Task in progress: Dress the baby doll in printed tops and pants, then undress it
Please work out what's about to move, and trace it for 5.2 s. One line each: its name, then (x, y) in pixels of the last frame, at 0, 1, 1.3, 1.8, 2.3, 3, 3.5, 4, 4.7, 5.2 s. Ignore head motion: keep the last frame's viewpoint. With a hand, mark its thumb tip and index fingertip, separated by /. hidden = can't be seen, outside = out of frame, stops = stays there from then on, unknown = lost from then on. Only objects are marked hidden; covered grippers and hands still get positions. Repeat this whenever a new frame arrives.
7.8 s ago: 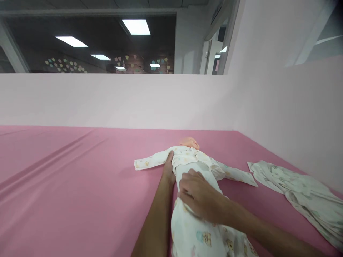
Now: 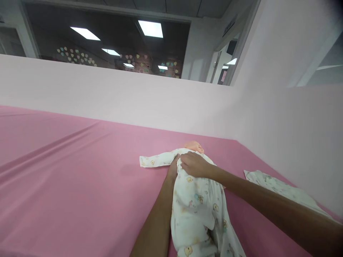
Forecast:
baby doll: hidden (196, 170) (197, 170) (199, 171) (201, 171) (206, 175) stops
white animal-print baby pants: (198, 211) (204, 210) (204, 208) (208, 211) stops
white animal-print baby top: (188, 154) (188, 154) (188, 154) (194, 158) (196, 160) (201, 168) (207, 168) (199, 170) (201, 171) (204, 169)
right hand: (184, 164)/(187, 168) (220, 176)/(213, 177) (219, 177)/(219, 180) (217, 173)/(216, 175) (230, 180)/(233, 186) (238, 192)/(234, 187) (224, 186)/(226, 196) (226, 196)/(226, 204) (228, 206)/(226, 209) (216, 193)/(217, 204)

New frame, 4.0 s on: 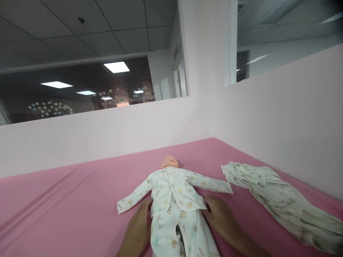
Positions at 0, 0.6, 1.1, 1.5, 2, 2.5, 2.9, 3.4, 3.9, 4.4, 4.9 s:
white animal-print baby top: (172, 187) (172, 188) (171, 186) (173, 191) (173, 196) (176, 196) (175, 195) stops
left hand: (155, 215)/(155, 199) (151, 224)/(153, 215) (166, 217)/(171, 226) (162, 177)/(166, 180) (164, 174)/(169, 176) (168, 172)/(171, 174) (168, 170)/(166, 174) (166, 169)/(160, 171) (166, 176)/(161, 177) (168, 173)/(162, 175) (165, 176)/(155, 173)
right hand: (203, 205)/(205, 213) (204, 217)/(203, 220) (180, 210)/(181, 221) (173, 171)/(174, 172) unknown

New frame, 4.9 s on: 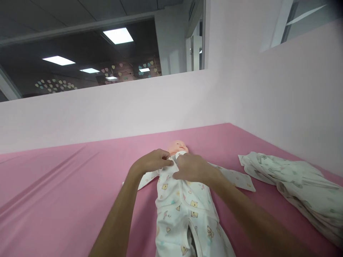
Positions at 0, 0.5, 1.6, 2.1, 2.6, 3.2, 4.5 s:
white animal-print baby top: (182, 184) (183, 185) (183, 184) (181, 182) (196, 170) (187, 168) (165, 189)
left hand: (173, 166)/(161, 161) (174, 170)/(173, 169) (175, 166)/(178, 172) (158, 161)/(151, 161) (138, 171)/(139, 170) (147, 168)/(148, 168) (136, 183)/(137, 184)
right hand: (180, 175)/(186, 172) (185, 170)/(186, 173) (187, 169)/(194, 166) (193, 157)/(199, 154) (243, 171)/(250, 178) (158, 181)/(155, 174) (151, 179)/(150, 174)

